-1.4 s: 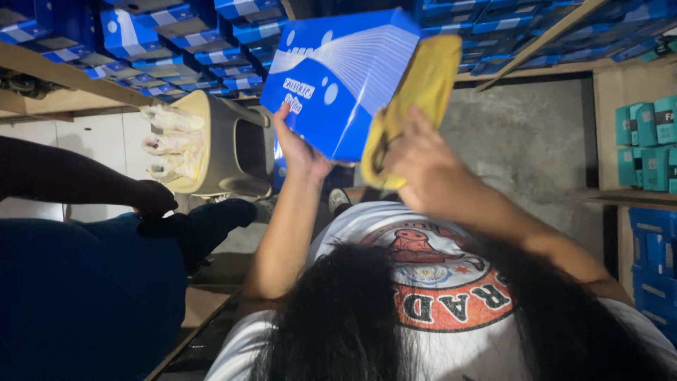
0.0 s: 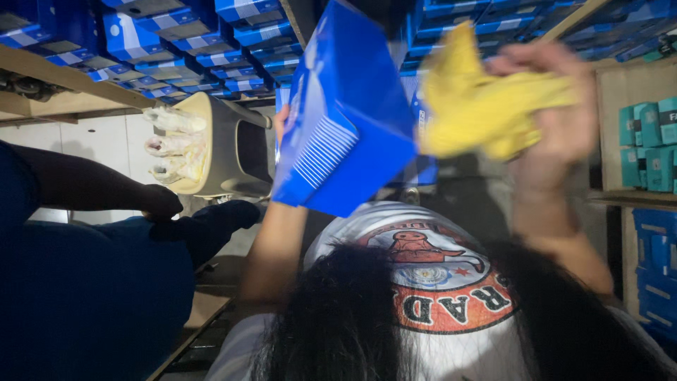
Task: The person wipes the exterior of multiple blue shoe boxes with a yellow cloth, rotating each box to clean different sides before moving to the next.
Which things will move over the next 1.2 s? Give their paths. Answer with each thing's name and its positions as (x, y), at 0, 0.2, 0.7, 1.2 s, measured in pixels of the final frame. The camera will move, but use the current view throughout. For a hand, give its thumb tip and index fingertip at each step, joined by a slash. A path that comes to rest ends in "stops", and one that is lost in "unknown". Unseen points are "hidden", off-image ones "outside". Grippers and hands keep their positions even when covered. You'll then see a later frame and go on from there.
blue shoe box: (344, 111) (354, 109) (364, 128) (350, 132)
yellow cloth: (484, 101) (408, 131) (424, 43) (403, 69)
left hand: (292, 109)/(332, 101) (306, 105)/(342, 95) (311, 113)/(360, 106) (297, 111)/(329, 109)
right hand: (528, 118)/(526, 63) (410, 184)/(377, 140) (422, 35)/(415, 8) (387, 124)/(375, 71)

